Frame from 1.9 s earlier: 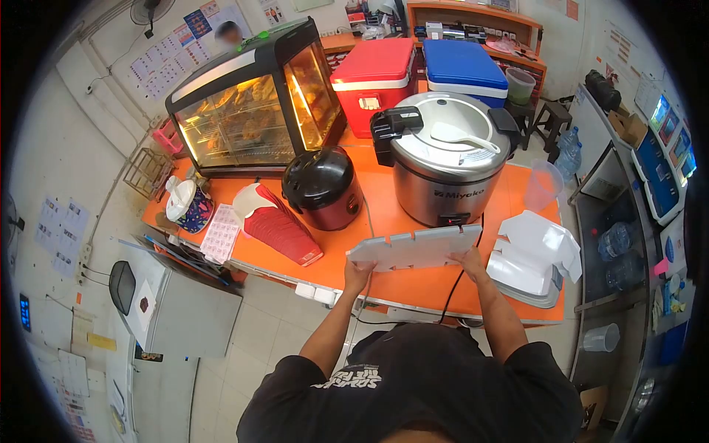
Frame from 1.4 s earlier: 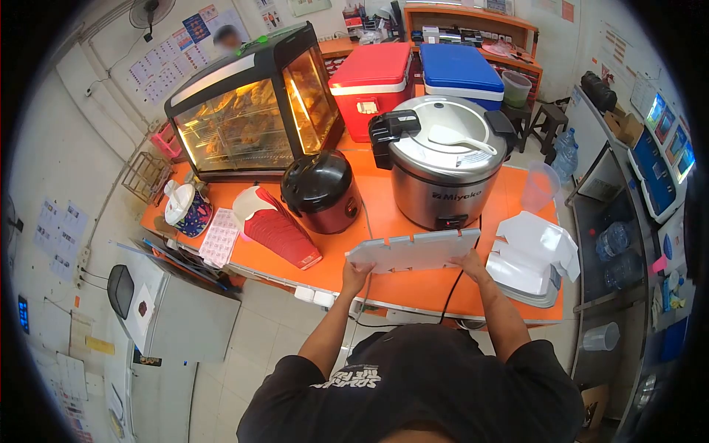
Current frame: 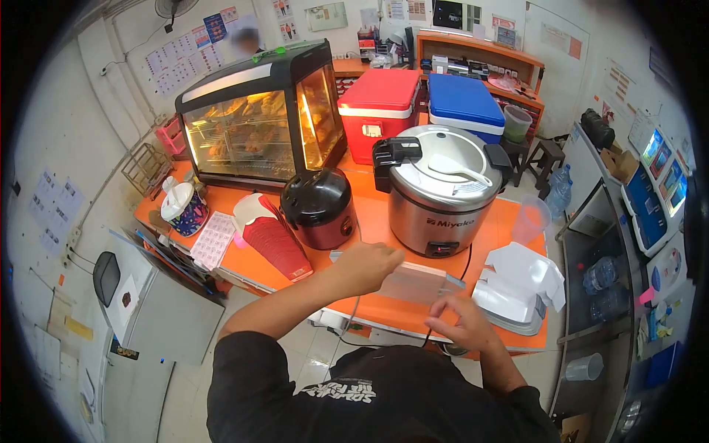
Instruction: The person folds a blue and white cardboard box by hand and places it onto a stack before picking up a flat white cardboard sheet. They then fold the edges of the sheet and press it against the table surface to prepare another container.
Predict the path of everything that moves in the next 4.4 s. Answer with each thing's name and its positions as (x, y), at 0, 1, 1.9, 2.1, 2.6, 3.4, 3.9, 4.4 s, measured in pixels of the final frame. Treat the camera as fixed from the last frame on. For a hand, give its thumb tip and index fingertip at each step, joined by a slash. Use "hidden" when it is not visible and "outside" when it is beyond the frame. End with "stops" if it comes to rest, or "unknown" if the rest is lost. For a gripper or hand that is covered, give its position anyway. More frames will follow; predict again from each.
stack of flat white cardboard box blanks: (410, 281) (409, 264) (403, 276) (406, 275) (385, 265) (401, 277) (379, 267) (401, 278)
left hand: (387, 265)/(389, 258) (333, 262)/(309, 254) (362, 279)/(355, 268) (366, 280)/(360, 270) (345, 271)/(340, 263) (363, 284)/(353, 272) (346, 275)/(335, 263) (364, 285)/(351, 277)
right hand: (426, 322)/(431, 306) (457, 260)/(459, 253) (446, 284)/(446, 278) (449, 281)/(450, 272) (430, 272)/(431, 265) (440, 278)/(440, 269) (424, 271)/(425, 265) (442, 281)/(443, 272)

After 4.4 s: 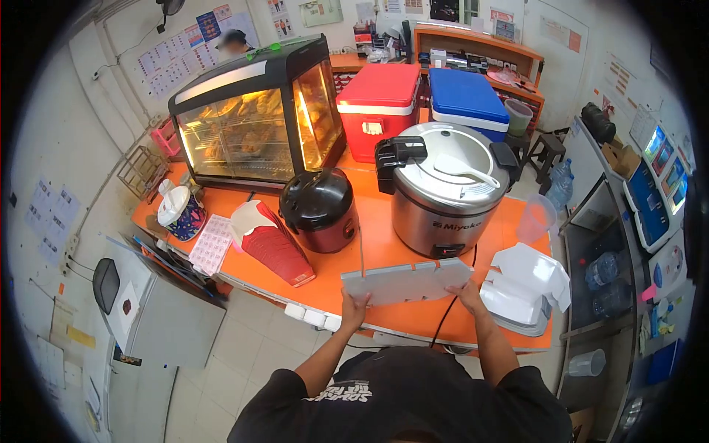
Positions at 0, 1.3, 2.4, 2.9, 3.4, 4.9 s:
stack of flat white cardboard box blanks: (407, 282) (408, 283) (401, 300) (402, 304) (398, 301) (404, 300)
left hand: (369, 291)/(355, 284) (372, 293)/(357, 286) (365, 310)/(348, 301) (368, 309)/(349, 297) (364, 303)/(347, 287) (378, 342)/(379, 322)
right hand: (448, 285)/(449, 275) (449, 285)/(451, 275) (445, 303)/(448, 288) (439, 300)/(447, 290) (432, 298)/(437, 287) (439, 296)/(443, 294)

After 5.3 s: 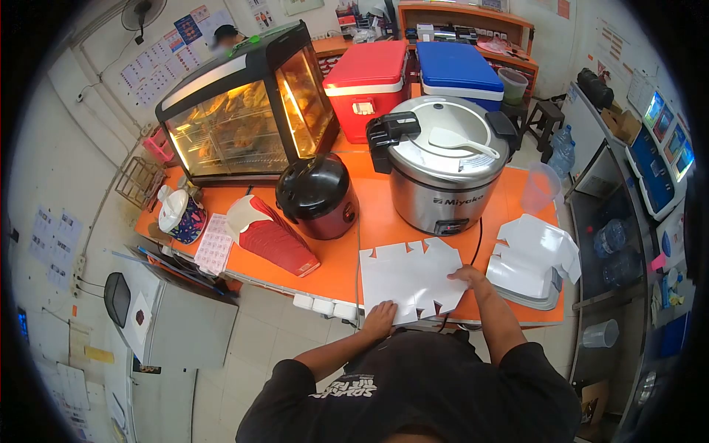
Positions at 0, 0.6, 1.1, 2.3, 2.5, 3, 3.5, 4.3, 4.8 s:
left hand: (394, 324)/(395, 303) (393, 311)/(391, 307) (393, 307)/(392, 302) (396, 304)/(392, 296) (396, 305)/(392, 296) (396, 305)/(390, 295) (394, 296)/(391, 286) (396, 308)/(395, 302) (397, 302)/(398, 295)
right hand: (446, 274)/(450, 272) (446, 277)/(459, 271) (411, 315)/(413, 295) (407, 303)/(413, 293) (406, 302)/(411, 288) (406, 301)/(415, 281) (405, 301)/(416, 278) (432, 307)/(430, 297) (425, 311)/(423, 300)

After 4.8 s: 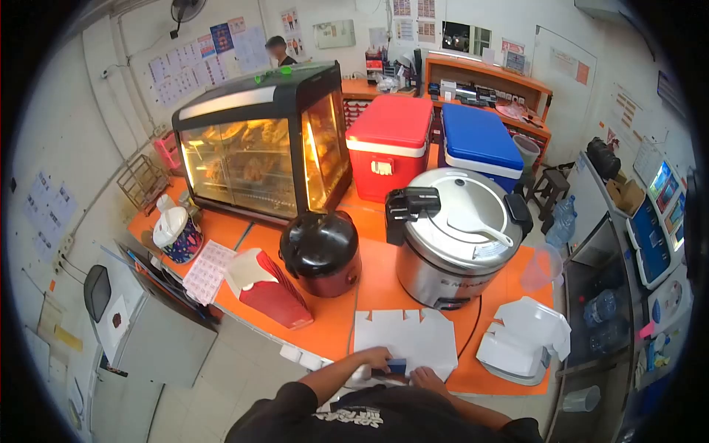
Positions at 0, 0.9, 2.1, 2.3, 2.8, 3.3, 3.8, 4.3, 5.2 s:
left hand: (387, 370)/(389, 362) (385, 374)/(391, 368) (395, 371)/(392, 364) (395, 371)/(392, 364) (396, 374)/(394, 367) (397, 375)/(396, 369) (404, 376)/(396, 368) (400, 376)/(395, 368) (434, 362)/(428, 351)
right hand: (414, 381)/(414, 371) (410, 370)/(419, 351) (427, 387)/(433, 365) (437, 382)/(438, 368) (440, 379)/(436, 368) (437, 370)/(437, 365) (434, 367)/(437, 360) stops

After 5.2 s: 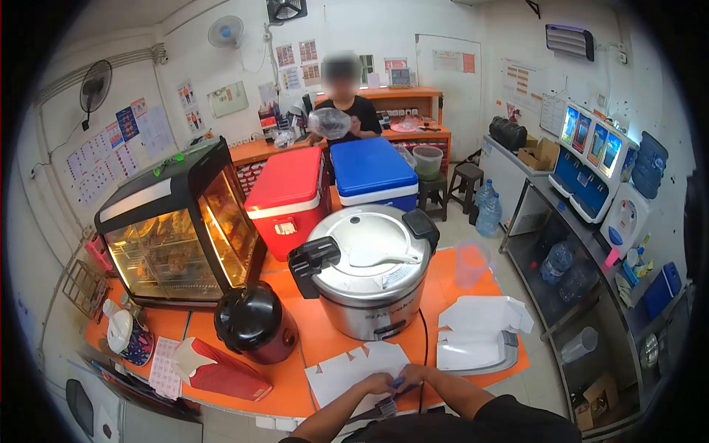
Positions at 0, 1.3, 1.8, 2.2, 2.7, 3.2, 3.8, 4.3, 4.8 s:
left hand: (397, 387)/(389, 379) (399, 388)/(393, 385) (398, 384)/(380, 365) (361, 418)/(347, 398) (344, 428)/(342, 414) (341, 428)/(340, 418) (339, 417)/(332, 414) stops

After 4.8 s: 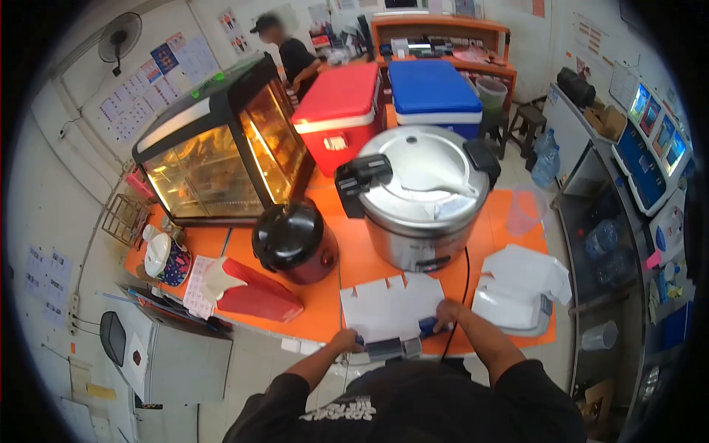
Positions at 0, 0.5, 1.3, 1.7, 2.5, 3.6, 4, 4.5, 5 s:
left hand: (362, 350)/(355, 339) (362, 347)/(351, 330) (362, 358)/(352, 332) (363, 367)/(363, 352) (367, 332)/(343, 330) stops
right hand: (434, 330)/(444, 319) (436, 331)/(446, 320) (437, 333)/(441, 323) (439, 335)/(439, 330) (436, 346)/(437, 327) (430, 321)/(447, 300) stops

